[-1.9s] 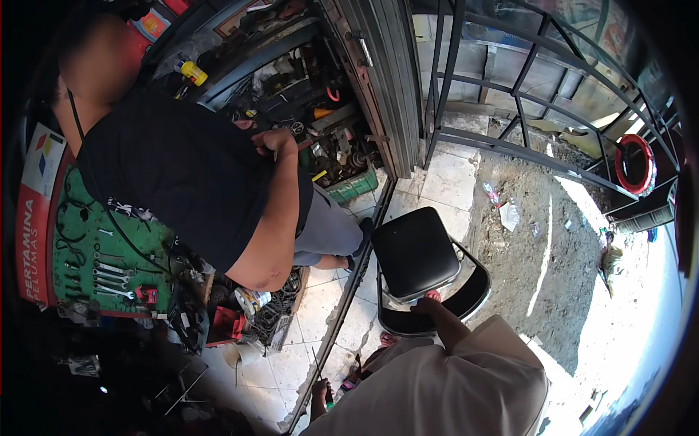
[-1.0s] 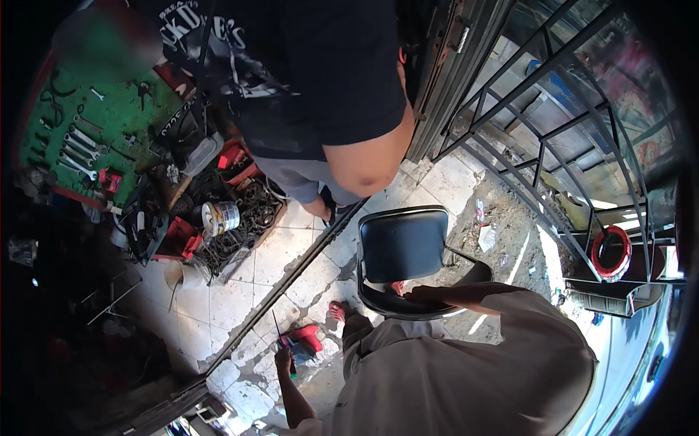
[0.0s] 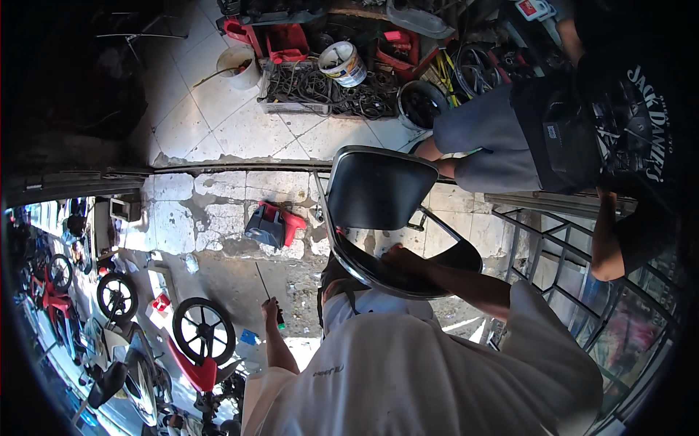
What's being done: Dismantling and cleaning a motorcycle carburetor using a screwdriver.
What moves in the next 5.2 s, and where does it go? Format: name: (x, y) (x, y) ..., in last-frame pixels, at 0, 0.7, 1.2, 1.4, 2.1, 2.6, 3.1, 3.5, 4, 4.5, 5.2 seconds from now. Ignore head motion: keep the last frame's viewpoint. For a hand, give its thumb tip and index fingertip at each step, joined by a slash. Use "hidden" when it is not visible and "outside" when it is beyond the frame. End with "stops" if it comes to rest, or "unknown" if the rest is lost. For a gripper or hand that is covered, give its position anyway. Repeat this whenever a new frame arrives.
black folding chair: (388, 216) (353, 166) (345, 172) (342, 173) (365, 180) (363, 180) (347, 127) (347, 127) (347, 127) hidden hidden
long green-handled screwdriver: (273, 305) (294, 285) (273, 277) (258, 269) (231, 246) (220, 151) (234, 121) (230, 123) (227, 102) (220, 100) (268, 56)
left hand: (274, 296)/(276, 301) (294, 278)/(299, 283) (272, 267)/(276, 274) (261, 260)/(264, 269) (235, 237)/(235, 246) (225, 152)/(221, 160) (240, 116)/(241, 113) (236, 122)/(237, 123) (230, 101)/(230, 100) (223, 98)/(219, 97) (275, 57)/(270, 52)
right hand: (380, 265)/(387, 264) (345, 206)/(361, 208) (336, 211)/(348, 217) (332, 223)/(344, 229) (360, 231)/(369, 231) (346, 209)/(351, 215) (258, 122)/(263, 130) (357, 91)/(363, 93) (388, 9)/(416, 1) (368, 4)/outside (359, 3)/outside

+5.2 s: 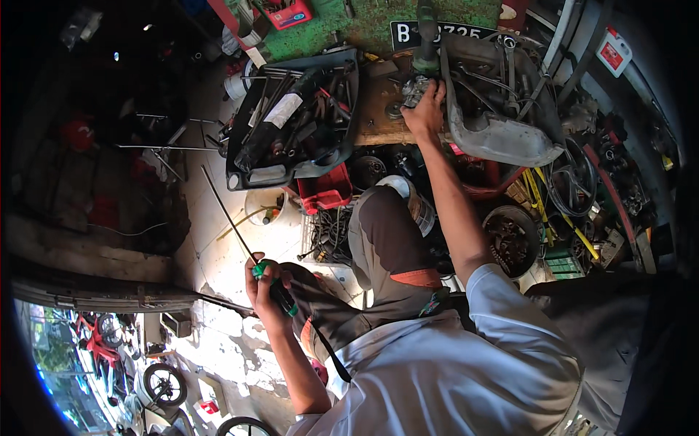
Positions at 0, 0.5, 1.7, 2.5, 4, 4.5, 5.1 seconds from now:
long green-handled screwdriver: (258, 266) (269, 209) (186, 244) (240, 254) (282, 218) (284, 226) (318, 162)
metal motorcycle carburetor: (417, 92) (388, 90) (179, 210) (216, 226) (212, 230) (202, 239) (196, 240)
left hand: (268, 269)/(262, 254) (290, 231)/(279, 197) (204, 253)/(174, 207) (192, 265)/(209, 215) (196, 242)/(210, 217) (185, 256)/(198, 219) (209, 239)/(194, 231)
right hand: (403, 107)/(434, 82) (363, 120)/(415, 82) (230, 270)/(211, 240) (290, 232)/(263, 215) (315, 259)/(268, 222) (301, 249)/(277, 215) (331, 178)/(305, 162)

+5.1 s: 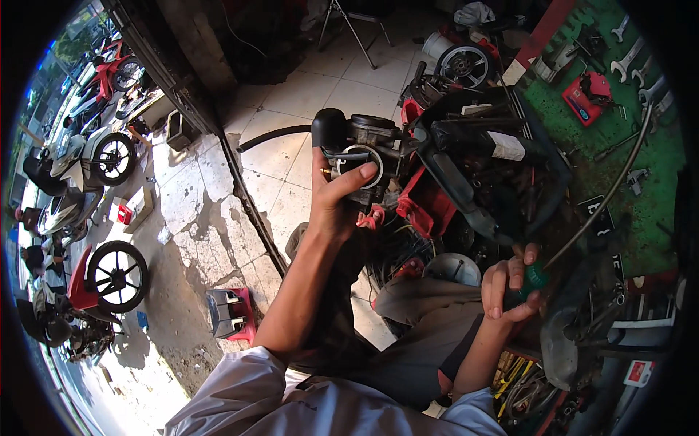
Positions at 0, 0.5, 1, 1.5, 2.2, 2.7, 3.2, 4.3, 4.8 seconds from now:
long green-handled screwdriver: (537, 270) (481, 266) (476, 255) (535, 249) (502, 332) (502, 343) (499, 341) (498, 343) (416, 327)
metal motorcycle carburetor: (366, 156) (344, 146) (339, 146) (346, 140) hidden hidden hidden (453, 197) (393, 264)
left hand: (372, 169)/(349, 128) (303, 137)/(353, 124) (300, 138)/(357, 125) (302, 132)/(360, 123) (408, 152)/(457, 158) (512, 200)/(534, 208) (540, 218)/(555, 230) (407, 179)/(482, 180) (359, 251)/(410, 242)
right hand: (532, 294)/(526, 250) (474, 303)/(490, 240) (472, 304)/(485, 234) (537, 293)/(522, 226) (487, 334)/(498, 326) (489, 340)/(500, 337) (484, 336)/(503, 341) (480, 339)/(500, 336) (401, 334)/(416, 318)

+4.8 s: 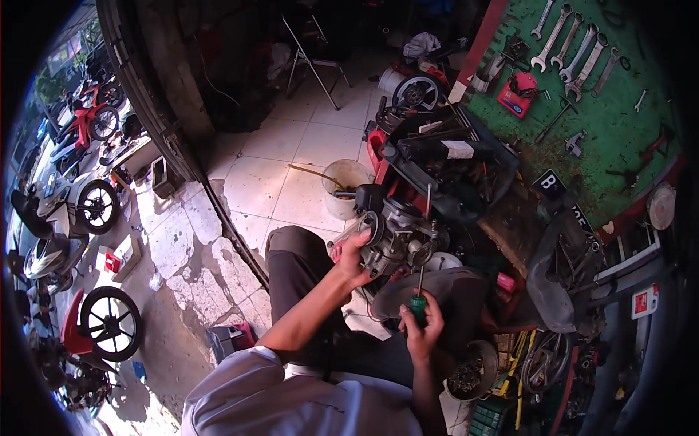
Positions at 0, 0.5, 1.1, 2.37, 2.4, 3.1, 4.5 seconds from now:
black folding chair: (317, 54) (317, 54) (317, 54) (317, 54) (317, 54) (317, 54) (285, 5)
long green-handled screwdriver: (418, 299) (349, 315) (286, 286) (244, 173) (240, 169) (190, 89) (210, 45)
metal motorcycle carburetor: (391, 238) (305, 277) (258, 264) (243, 138) (237, 134) (178, 82) (203, 41)
left hand: (364, 230)/(400, 221) (271, 275)/(313, 264) (249, 259)/(273, 257) (230, 116)/(261, 138) (225, 114)/(254, 136) (168, 76)/(185, 81) (196, 38)/(207, 43)
right hand: (407, 308)/(417, 292) (345, 325)/(343, 309) (388, 298)/(389, 296) (315, 301)/(325, 304) (312, 294)/(323, 296) (283, 125)/(284, 135) (292, 41)/(286, 47)

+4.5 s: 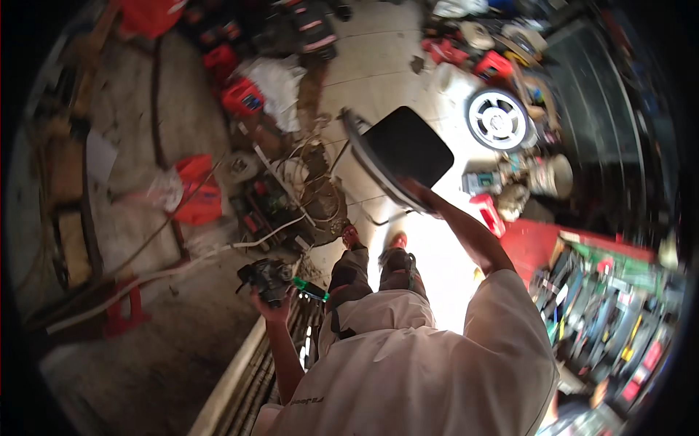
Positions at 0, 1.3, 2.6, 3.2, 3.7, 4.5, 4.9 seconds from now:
black folding chair: (395, 158) (439, 367) (494, 375) (491, 368) (490, 370) (496, 377) (495, 374)
long green-handled screwdriver: (299, 284) (394, 275) (469, 321) hidden hidden hidden hidden
metal motorcycle carburetor: (268, 280) (386, 252) (481, 303) (409, 339) (455, 332) (477, 324) (477, 323)
left hand: (251, 289)/(269, 270) (387, 245)/(401, 242) (487, 299)/(482, 299) (419, 336)/(407, 332) (464, 327)/(451, 325) (492, 319)/(478, 317) (489, 316)/(478, 314)
right hand: (399, 177)/(391, 187) (434, 369)/(427, 367) (468, 404)/(467, 403) (469, 393)/(469, 394) (457, 383)/(455, 383) (463, 391)/(459, 393) (457, 393)/(453, 395)

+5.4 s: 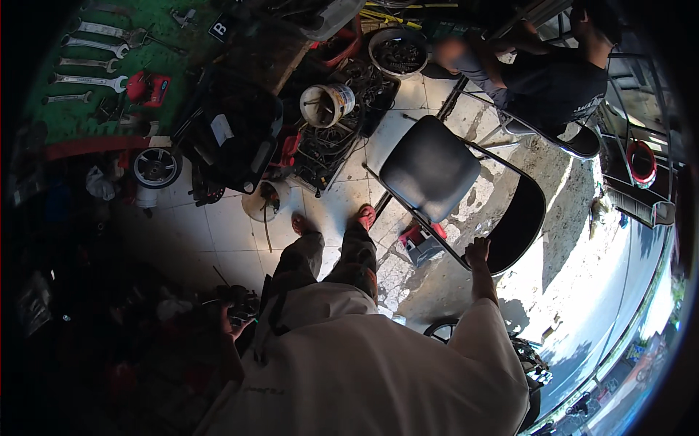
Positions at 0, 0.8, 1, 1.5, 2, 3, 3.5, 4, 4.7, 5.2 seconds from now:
long green-handled screwdriver: hidden (253, 266) (291, 276) (302, 269) (334, 272) (298, 227) (286, 206) (303, 207) (318, 172) (279, 150)
metal motorcycle carburetor: (240, 307) (269, 269) (271, 267) (282, 282) (321, 287) (292, 245) (283, 233) (293, 234) (322, 188) (303, 158)
small black round cap: hidden (215, 250) (215, 250) (215, 250) (215, 250) (295, 222) (282, 145) (273, 58) (271, 52) (274, 63)
left hand: (224, 302)/(237, 299) (259, 267)/(274, 262) (260, 265)/(275, 259) (277, 296)/(281, 280) (318, 300)/(313, 284) (295, 262)/(287, 251) (285, 246)/(271, 233) (296, 247)/(281, 232) (324, 219)/(302, 183) (299, 178)/(291, 150)
right hand: (461, 247)/(468, 246) (480, 286)/(481, 280) (414, 217)/(417, 219) (410, 139)/(415, 141) (375, 107)/(378, 103) (316, 217)/(316, 217) (324, 118)/(319, 117) (268, 53)/(268, 47) (269, 52)/(260, 40) (273, 58)/(267, 50)

